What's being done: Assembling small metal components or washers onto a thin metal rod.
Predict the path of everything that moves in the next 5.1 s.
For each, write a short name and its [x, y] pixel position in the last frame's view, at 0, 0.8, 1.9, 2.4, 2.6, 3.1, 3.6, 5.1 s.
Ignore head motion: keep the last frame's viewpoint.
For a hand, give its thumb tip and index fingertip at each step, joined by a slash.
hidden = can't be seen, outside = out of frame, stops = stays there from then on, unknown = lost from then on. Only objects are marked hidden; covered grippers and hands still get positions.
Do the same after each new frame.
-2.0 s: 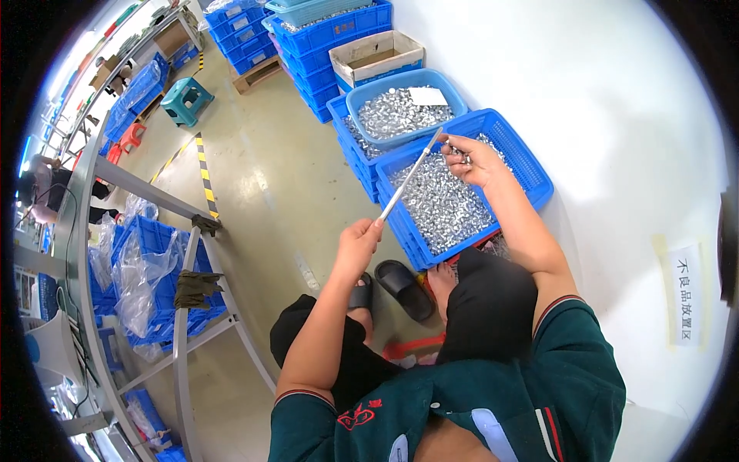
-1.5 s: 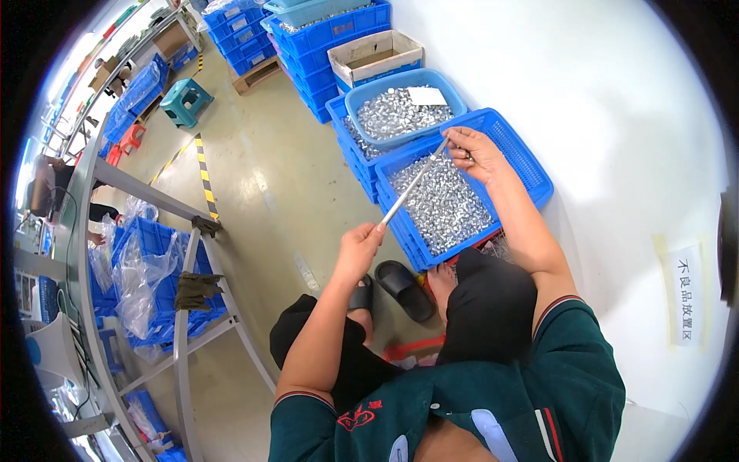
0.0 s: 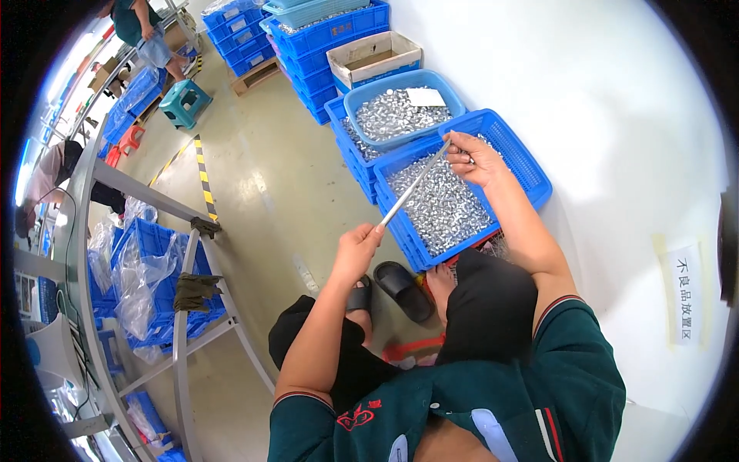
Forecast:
thin metal rod with stacked rings: [415, 184] [401, 172] [417, 190] [406, 174] [402, 170] [414, 178] [417, 186] [399, 166]
handful of small silver rings: [465, 158] [446, 174] hidden [437, 182] [446, 180] [462, 160] [465, 157] [444, 175]
right hand: [453, 133]/[448, 138] [434, 157]/[424, 159] [451, 135]/[454, 144] [421, 161]/[414, 170] [431, 165]/[423, 166] [457, 130]/[450, 144] [453, 131]/[454, 141] [427, 159]/[419, 167]

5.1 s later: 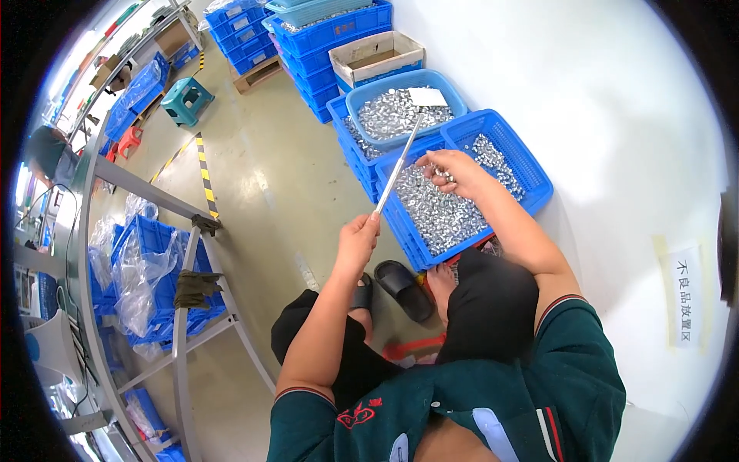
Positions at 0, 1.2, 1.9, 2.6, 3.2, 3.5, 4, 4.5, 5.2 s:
thin metal rod with stacked rings: [400, 165] [416, 175] [410, 177] [412, 186] [406, 173] [416, 178] [416, 185] [401, 171] [421, 181]
handful of small silver rings: [445, 174] [440, 177] [459, 160] [456, 162] [454, 163] [466, 152] [464, 160] [452, 176] [467, 146]
right hand: [427, 159]/[419, 167] [422, 160]/[422, 168] [456, 133]/[448, 147] [438, 141]/[440, 153] [444, 148]/[438, 154] [463, 129]/[455, 141] [443, 143]/[443, 151] [437, 160]/[428, 161] [466, 125]/[458, 136]

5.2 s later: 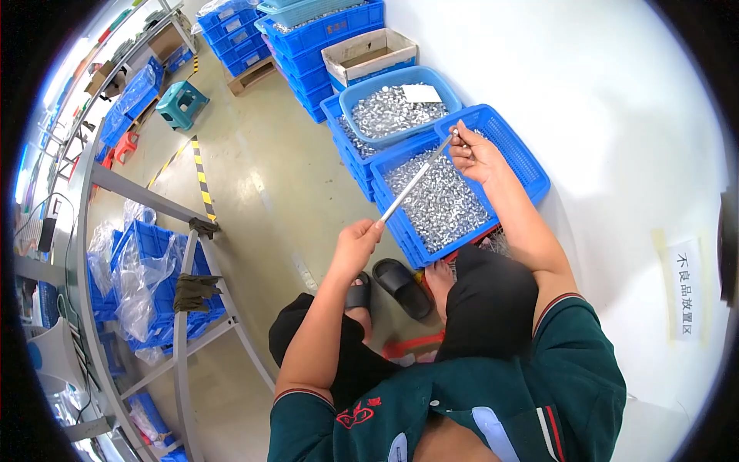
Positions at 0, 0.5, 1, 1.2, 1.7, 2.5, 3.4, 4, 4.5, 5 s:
thin metal rod with stacked rings: [417, 178] [408, 173] [394, 169] [396, 171] [416, 180] [402, 170] [416, 181] [412, 177] [410, 175] [415, 184]
handful of small silver rings: [463, 142] [453, 165] [439, 181] [442, 170] [461, 146] [441, 168] [457, 142] [450, 149] [451, 141] [449, 147]
right hand: [461, 122]/[453, 132] [444, 127]/[430, 150] [432, 173]/[425, 175] [438, 155]/[430, 158] [460, 129]/[449, 137] [430, 156]/[419, 159] [460, 123]/[447, 134] [444, 134]/[430, 144] [454, 132]/[446, 138] [451, 137]/[448, 142]

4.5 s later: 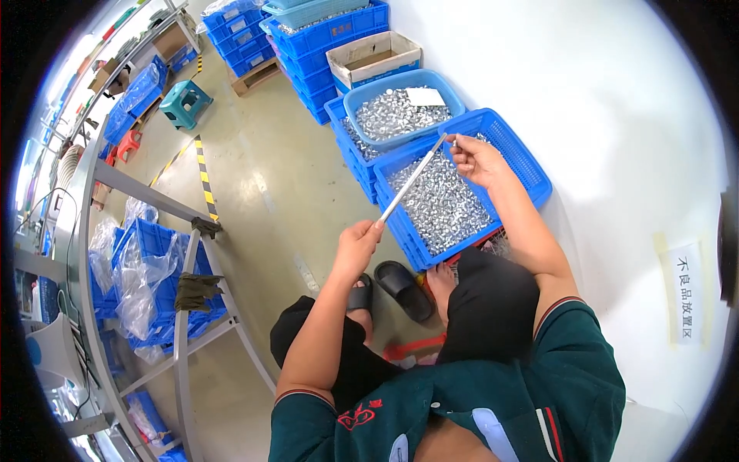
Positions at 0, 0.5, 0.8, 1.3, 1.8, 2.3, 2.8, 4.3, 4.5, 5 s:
handful of small silver rings: [455, 144] [453, 150] [454, 148] [441, 160] [459, 143] [460, 148] [454, 144] hidden hidden hidden
handful of small silver rings: hidden hidden hidden hidden hidden hidden hidden [436, 208] [443, 197] [444, 184]
right hand: [457, 135]/[449, 141] [455, 140]/[452, 146] [455, 138]/[451, 146] [445, 153]/[438, 145] [464, 131]/[457, 132] [456, 129]/[449, 133] [455, 128]/[447, 130] [426, 213]/[427, 205] [435, 181]/[433, 187] [445, 170]/[435, 176]

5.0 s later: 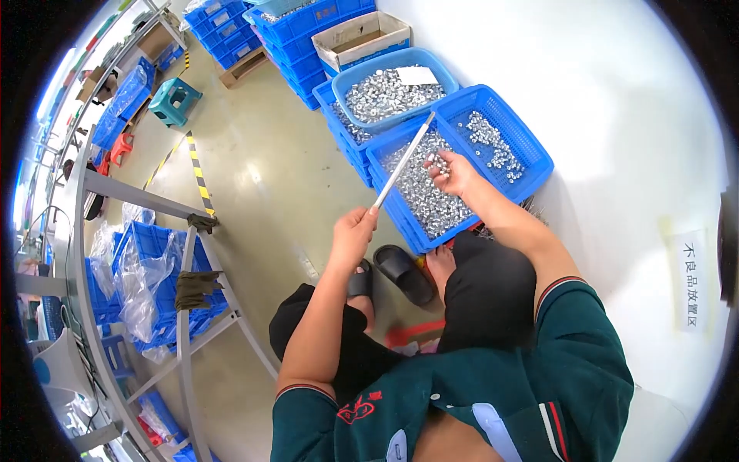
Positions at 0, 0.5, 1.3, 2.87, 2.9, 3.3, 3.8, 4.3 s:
handful of small silver rings: [439, 165] [439, 161] [448, 143] [447, 141] [447, 141] [446, 139] [444, 140] [440, 144]
right hand: [438, 150]/[429, 156] [437, 145]/[428, 148] [442, 118]/[435, 125] [439, 119]/[433, 123] [439, 119]/[433, 123] [441, 114]/[434, 122] [438, 114]/[429, 119] [429, 119]/[419, 121]

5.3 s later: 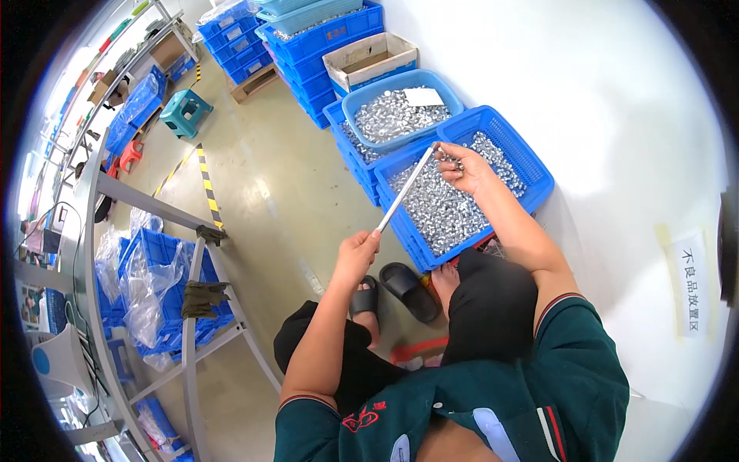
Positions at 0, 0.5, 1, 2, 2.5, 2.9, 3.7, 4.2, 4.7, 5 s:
thin metal rod with stacked rings: [406, 187] [408, 190] [405, 192] [432, 150] [458, 186] [418, 182] [411, 196] [406, 172] [405, 178] [411, 184]
handful of small silver rings: [454, 164] [452, 162] [453, 159] [441, 211] [486, 165] [461, 174] [454, 166] [437, 184] [449, 165] [457, 159]
left hand: [377, 230]/[374, 249] [375, 234]/[372, 253] [370, 238]/[365, 256] [407, 181]/[417, 206] [424, 214]/[426, 242] [387, 216]/[391, 243] [381, 236]/[377, 255] [381, 220]/[380, 240] [376, 226]/[374, 245] [379, 231]/[374, 250]
right hand: [444, 143]/[437, 148] [444, 138]/[441, 146] [435, 141]/[437, 150] [426, 194]/[420, 203] [481, 140]/[469, 147] [455, 159]/[447, 160] [442, 142]/[437, 150] [422, 172]/[413, 179] [442, 142]/[439, 153] [451, 132]/[444, 142]

